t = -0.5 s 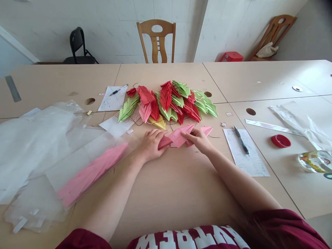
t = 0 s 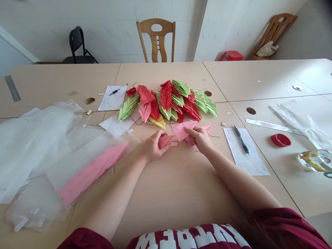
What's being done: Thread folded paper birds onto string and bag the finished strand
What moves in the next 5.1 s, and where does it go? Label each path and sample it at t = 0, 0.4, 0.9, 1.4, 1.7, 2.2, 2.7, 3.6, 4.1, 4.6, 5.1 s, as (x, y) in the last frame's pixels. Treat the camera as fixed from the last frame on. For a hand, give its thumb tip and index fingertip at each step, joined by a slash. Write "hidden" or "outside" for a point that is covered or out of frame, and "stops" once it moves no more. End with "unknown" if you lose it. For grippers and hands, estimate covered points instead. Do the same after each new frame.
strand of pink paper birds: (163, 141) (165, 142) (168, 143) (168, 143) (168, 142) (168, 140) (166, 139) (170, 138) (167, 136) (166, 138) (160, 138)
pink folded paper bird: (183, 130) (183, 130) (182, 129) (182, 130) (181, 131) (181, 131) (180, 131) (176, 136) hidden hidden hidden
stack of pink folded paper birds: (205, 129) (205, 129) (205, 129) (205, 129) (205, 129) (205, 129) (205, 129) (205, 129) (205, 129) (205, 129) (196, 135)
left hand: (171, 145)/(167, 136) (172, 144)/(169, 142) (176, 145)/(172, 142) (177, 145)/(173, 143) (176, 144)/(172, 139) (172, 143)/(167, 136) (175, 147)/(164, 129) (177, 146)/(169, 129) (173, 143)/(167, 127) (171, 144)/(167, 133) (163, 136)/(161, 132)
right hand: (186, 127)/(193, 134) (185, 128)/(196, 135) (186, 127)/(197, 134) (186, 127)/(196, 135) (184, 128)/(192, 135) (180, 136)/(191, 141) (182, 134)/(190, 141) (182, 130)/(186, 137) (183, 131)/(182, 134) (193, 124)/(190, 128) (202, 130)/(191, 126)

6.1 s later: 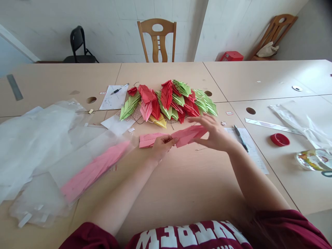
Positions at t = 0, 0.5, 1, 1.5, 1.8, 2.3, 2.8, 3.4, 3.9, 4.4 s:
stack of pink folded paper birds: (189, 135) (184, 128) (183, 130) (175, 128) (177, 133) (179, 135) (179, 139) (181, 140) (181, 135) (180, 138)
left hand: (179, 138)/(175, 145) (173, 134)/(170, 141) (173, 135)/(170, 140) (171, 134)/(169, 133) (173, 137)/(172, 134) (174, 139)/(174, 134) (179, 142)/(180, 140) (178, 142)/(179, 141) (175, 140)/(173, 132) (176, 142)/(178, 141)
right hand: (192, 139)/(188, 121) (203, 115)/(197, 130) (211, 113)/(218, 123) unknown

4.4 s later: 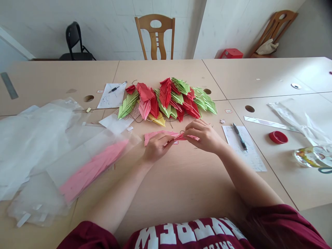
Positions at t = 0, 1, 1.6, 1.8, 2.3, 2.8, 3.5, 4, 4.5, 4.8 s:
left hand: (175, 141)/(177, 139) (177, 144)/(177, 145) (178, 144)/(178, 145) (177, 145)/(178, 146) (177, 143)/(177, 143) (176, 143)/(178, 144) (179, 143)/(178, 143) (176, 140)/(177, 142) (177, 139)/(178, 138) (179, 139)/(179, 139)
right hand: (186, 137)/(185, 138) (181, 143)/(181, 144) (183, 140)/(181, 141) (183, 141)/(182, 143) (185, 140)/(184, 144) (189, 137)/(187, 139) (184, 140)/(183, 141) (190, 136)/(190, 137) stops

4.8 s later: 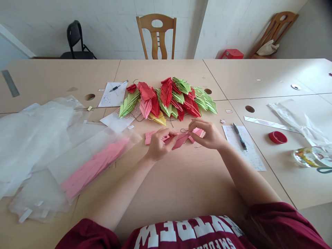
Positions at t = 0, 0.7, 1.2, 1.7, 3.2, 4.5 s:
stack of pink folded paper birds: (178, 140) (181, 129) (181, 140) (183, 136) (176, 130) (178, 137)
left hand: (179, 138)/(180, 138) (175, 135)/(174, 135) (179, 142)/(180, 143) (174, 142)/(183, 133) (172, 133)/(172, 130) (175, 140)/(178, 139)
right hand: (191, 135)/(190, 135) (197, 126)/(195, 121) (184, 139)/(183, 140) (188, 129)/(185, 127) (184, 132)/(184, 132) (187, 135)/(186, 136)

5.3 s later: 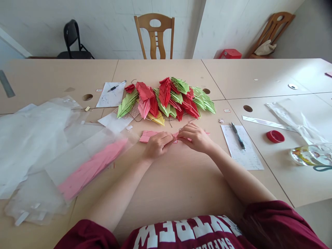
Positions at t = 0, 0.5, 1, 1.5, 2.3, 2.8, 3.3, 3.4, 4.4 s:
right hand: (180, 139)/(178, 140) (178, 140)/(175, 139) (177, 142)/(176, 143) (180, 139)/(177, 141) (190, 132)/(188, 134) (188, 134)/(187, 137) (186, 135)/(184, 131) (183, 136)/(183, 134) (184, 135)/(183, 137)

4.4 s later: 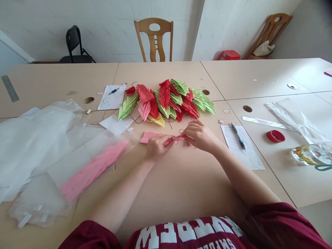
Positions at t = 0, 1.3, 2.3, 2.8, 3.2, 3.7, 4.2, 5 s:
stack of pink folded paper birds: (175, 139) (177, 141) (175, 138) (172, 134) (171, 135) (168, 135) (170, 137) (175, 142)
left hand: (175, 140)/(175, 139) (175, 140)/(177, 140) (173, 141)/(171, 142) (172, 141)/(173, 139) (173, 142)/(168, 146) (166, 138)/(166, 138) (167, 139)/(167, 137) (166, 142)/(176, 139)
right hand: (184, 135)/(183, 138) (181, 138)/(180, 139) (184, 135)/(182, 132) (175, 140)/(177, 137) (182, 134)/(180, 127) (180, 144)/(177, 138) (191, 135)/(191, 141) (179, 143)/(177, 140)

